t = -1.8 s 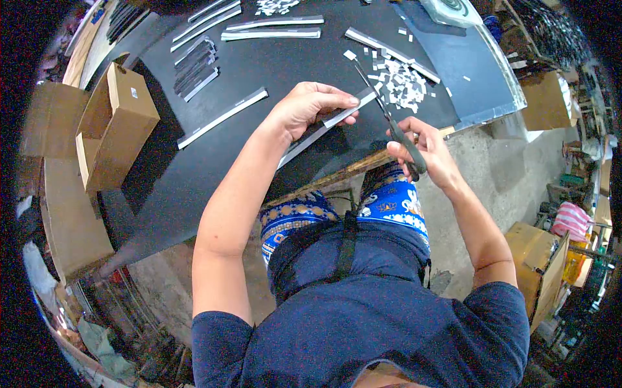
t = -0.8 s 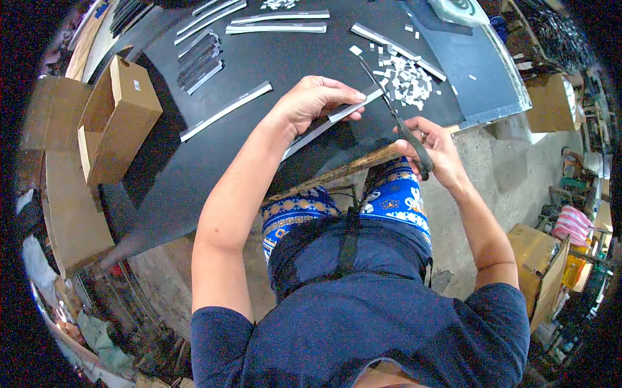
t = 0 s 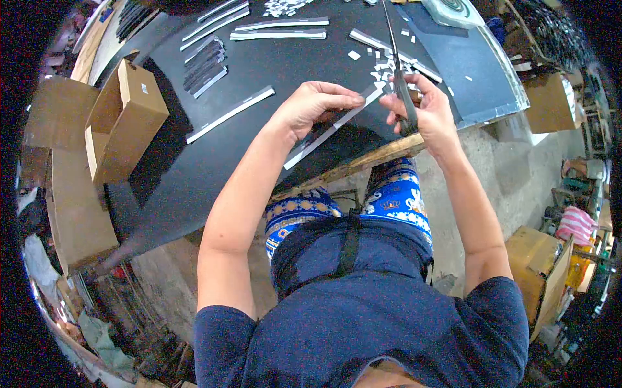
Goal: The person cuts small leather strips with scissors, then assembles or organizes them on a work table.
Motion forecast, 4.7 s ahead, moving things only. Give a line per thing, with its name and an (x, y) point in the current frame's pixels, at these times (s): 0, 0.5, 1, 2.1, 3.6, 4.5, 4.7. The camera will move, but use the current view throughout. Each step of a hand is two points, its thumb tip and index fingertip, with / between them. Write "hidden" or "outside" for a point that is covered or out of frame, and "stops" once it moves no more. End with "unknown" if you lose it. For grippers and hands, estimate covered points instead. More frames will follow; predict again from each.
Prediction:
black scissors: (398, 76) (375, 57) (365, 54) (389, 171) (369, 172) stops
black and white leather strip bundle: (335, 126) (323, 130) (320, 137) (301, 135) (315, 147) stops
left hand: (356, 99)/(357, 102) (345, 99)/(348, 83) (329, 124)/(337, 118) (302, 139)/(311, 119) (319, 149)/(330, 129) (323, 152)/(334, 130) (323, 152)/(334, 131)
right hand: (384, 102)/(391, 86) (367, 84)/(371, 63) (361, 83)/(364, 62) (401, 215)/(397, 185) (377, 209)/(373, 181) (371, 203)/(372, 176) (371, 203)/(373, 175)

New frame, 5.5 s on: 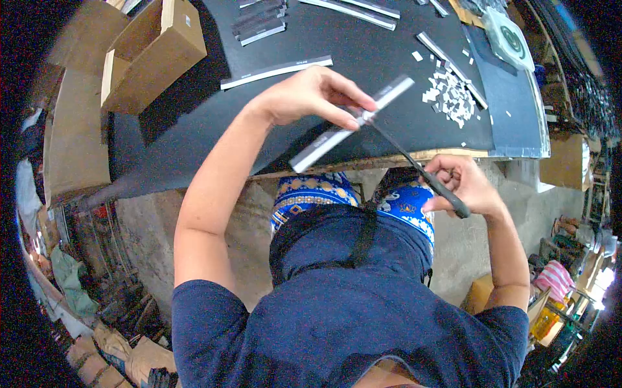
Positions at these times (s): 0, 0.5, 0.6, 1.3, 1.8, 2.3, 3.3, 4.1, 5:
black scissors: (425, 174) (422, 102) (416, 103) stops
black and white leather strip bundle: (350, 123) (307, 119) (305, 122) (300, 117) (279, 121) (267, 122) (311, 132) (344, 125) (348, 129)
short black and white template strip: hidden hidden hidden (342, 93) (343, 89) (346, 85) (360, 114) (369, 111) (375, 113)
left hand: (355, 129)/(371, 109) (310, 124)/(327, 106) (308, 128)/(326, 111) (302, 122)/(318, 107) (303, 116)/(318, 103) (291, 109)/(294, 103) (344, 112)/(370, 45) (314, 132)/(318, 121) (317, 134)/(320, 126)
right hand: (424, 212)/(426, 182) (426, 127)/(437, 103) (428, 127)/(434, 105) (359, 80)/(358, 76) (361, 81)/(357, 75) (373, 77)/(369, 72) (353, 107)/(358, 95) (379, 121)/(373, 113) (391, 112)/(392, 97)

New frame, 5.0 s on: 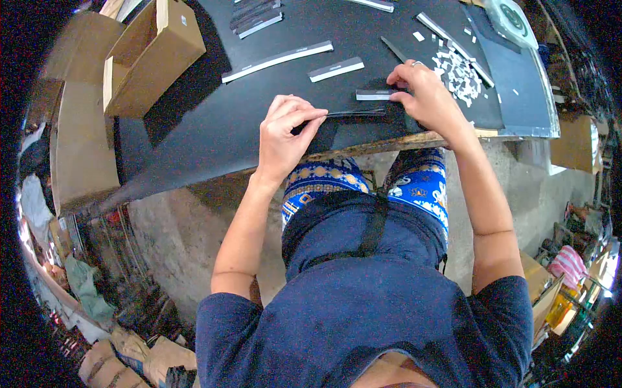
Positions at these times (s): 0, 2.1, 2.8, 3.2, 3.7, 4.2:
black and white leather strip bundle: (352, 113) (340, 112) (340, 112) (339, 112) (352, 108) (368, 113)
short black and white template strip: (379, 95) (340, 112) (340, 112) (339, 112) (353, 112) (368, 113)
left hand: (321, 119)/(323, 111) (319, 118)/(323, 110) (318, 118)/(322, 110) (319, 119)/(322, 110) (342, 118)/(347, 107) (357, 118)/(356, 111)
right hand: (396, 93)/(395, 77) (361, 116)/(363, 111) (362, 114)/(362, 108) (362, 116)/(362, 109) (361, 112)/(357, 93) (384, 110)/(382, 78)

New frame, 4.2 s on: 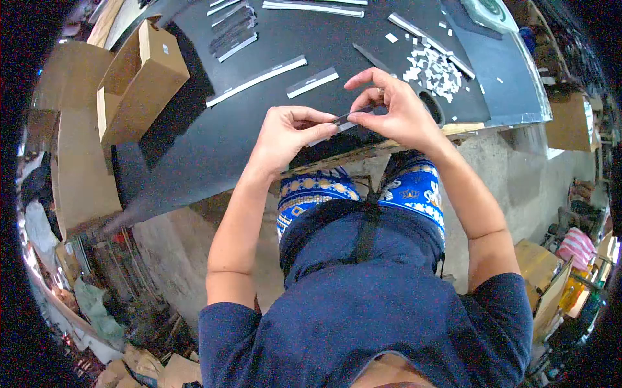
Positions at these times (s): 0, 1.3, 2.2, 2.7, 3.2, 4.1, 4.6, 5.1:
black scissors: (397, 80) (417, 89) (431, 122) (433, 120) (440, 122) (457, 88) (459, 92) (444, 103)
black and white leather strip bundle: (342, 123) (365, 93) (390, 98) (392, 97) (400, 97) (429, 105) (415, 84) (412, 91)
short black and white template strip: (342, 123) (365, 93) (390, 98) (392, 97) (400, 97) (429, 105) (415, 84) (412, 91)
left hand: (332, 129)/(332, 123) (365, 84)/(367, 87) (395, 86)/(396, 92) (398, 87)/(399, 91) (409, 86)/(407, 92) (420, 103)/(415, 86) (408, 80)/(414, 80) (404, 72)/(408, 71)
right hand: (356, 118)/(351, 87) (427, 113)/(432, 91) (430, 143)/(432, 131) (431, 140)/(433, 127) (439, 139)/(440, 128) (446, 108)/(454, 87) (440, 102)/(456, 90) (428, 115)/(445, 102)

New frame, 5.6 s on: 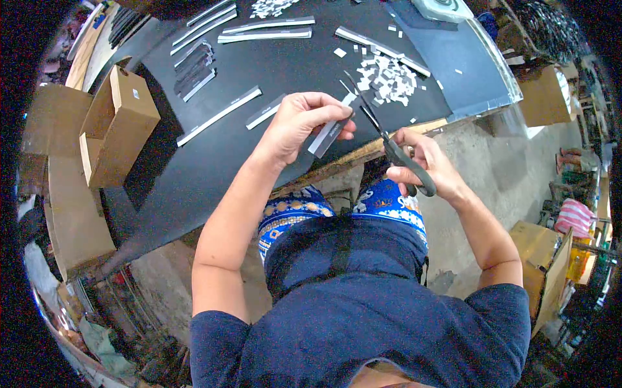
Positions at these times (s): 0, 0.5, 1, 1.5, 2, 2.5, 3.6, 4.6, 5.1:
black scissors: (388, 141) (385, 138) (389, 136) (397, 130) (400, 126) (400, 125) (444, 76) stops
black and white leather strip bundle: (332, 127) (335, 133) (338, 130) (349, 122) (350, 117) (349, 114) (261, 122) (265, 129) (264, 129)
short black and white template strip: (332, 127) (335, 133) (338, 130) (350, 121) (351, 116) (350, 114) (258, 123) (261, 130) (260, 131)
left hand: (343, 108)/(346, 111) (351, 116)/(352, 120) (357, 113)/(356, 118) (368, 108)/(367, 112) (371, 101)/(368, 106) (367, 96)/(367, 103) (248, 132)/(245, 133) (252, 134)/(254, 134) (251, 134)/(251, 135)
right hand: (385, 171)/(389, 152) (382, 171)/(388, 149) (384, 168)/(391, 147) (393, 159)/(399, 141) (393, 152)/(399, 136) (393, 146)/(399, 135) (346, 99)/(342, 86) (284, 130)/(278, 117) (286, 131)/(279, 115)

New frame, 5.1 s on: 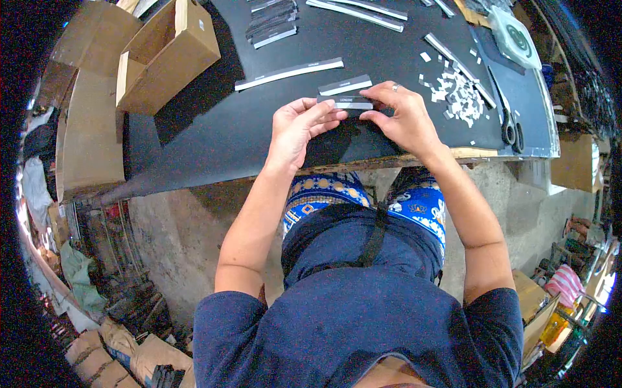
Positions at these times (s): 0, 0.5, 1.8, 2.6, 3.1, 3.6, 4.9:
black and white leather strip bundle: (345, 102) (342, 95) (320, 90) (348, 84) (352, 86) (350, 89) (278, 36)
short black and white leather strip bundle: (345, 84) (345, 84) (345, 84) (350, 83) (351, 86) (349, 89) (278, 36)
short black and white template strip: (345, 102) (343, 94) (410, 116) (402, 120) stops
left hand: (331, 102)/(327, 103) (324, 99)/(323, 101) (323, 84)/(323, 83) (338, 91)/(326, 77) (341, 96)/(336, 76) (334, 100)/(335, 72) (265, 40)/(269, 27)
right hand: (366, 111)/(365, 94) (365, 126)/(371, 95) (426, 118)/(426, 108) (375, 85)/(371, 65) (366, 87)/(361, 78) (369, 92)/(364, 80) (431, 122)/(427, 100)

